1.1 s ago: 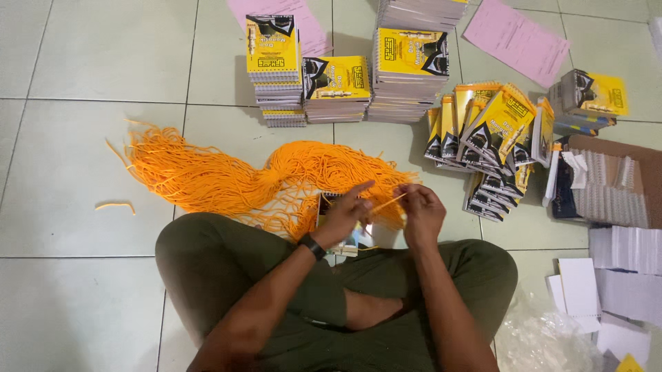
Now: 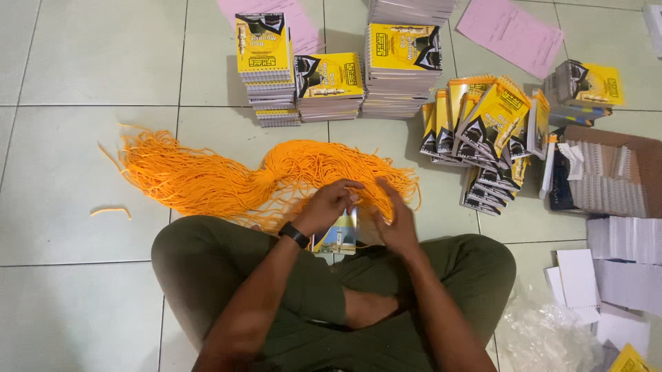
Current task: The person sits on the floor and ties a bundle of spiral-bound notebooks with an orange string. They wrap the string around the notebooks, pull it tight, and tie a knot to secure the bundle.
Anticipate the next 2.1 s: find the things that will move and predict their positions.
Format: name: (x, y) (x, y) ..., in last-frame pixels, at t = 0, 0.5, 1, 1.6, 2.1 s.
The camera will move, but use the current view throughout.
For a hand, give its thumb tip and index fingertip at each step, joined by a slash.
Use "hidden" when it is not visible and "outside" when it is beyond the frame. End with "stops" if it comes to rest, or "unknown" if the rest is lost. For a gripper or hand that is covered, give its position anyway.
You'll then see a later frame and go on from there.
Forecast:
left hand: (353, 193)/(362, 185) (347, 193)/(351, 184) (351, 198)/(355, 197) (338, 187)/(344, 187) (344, 187)/(348, 191)
right hand: (374, 207)/(377, 181) (376, 205)/(376, 203) (363, 204)/(364, 204) (362, 206)/(361, 204) (355, 211)/(354, 208)

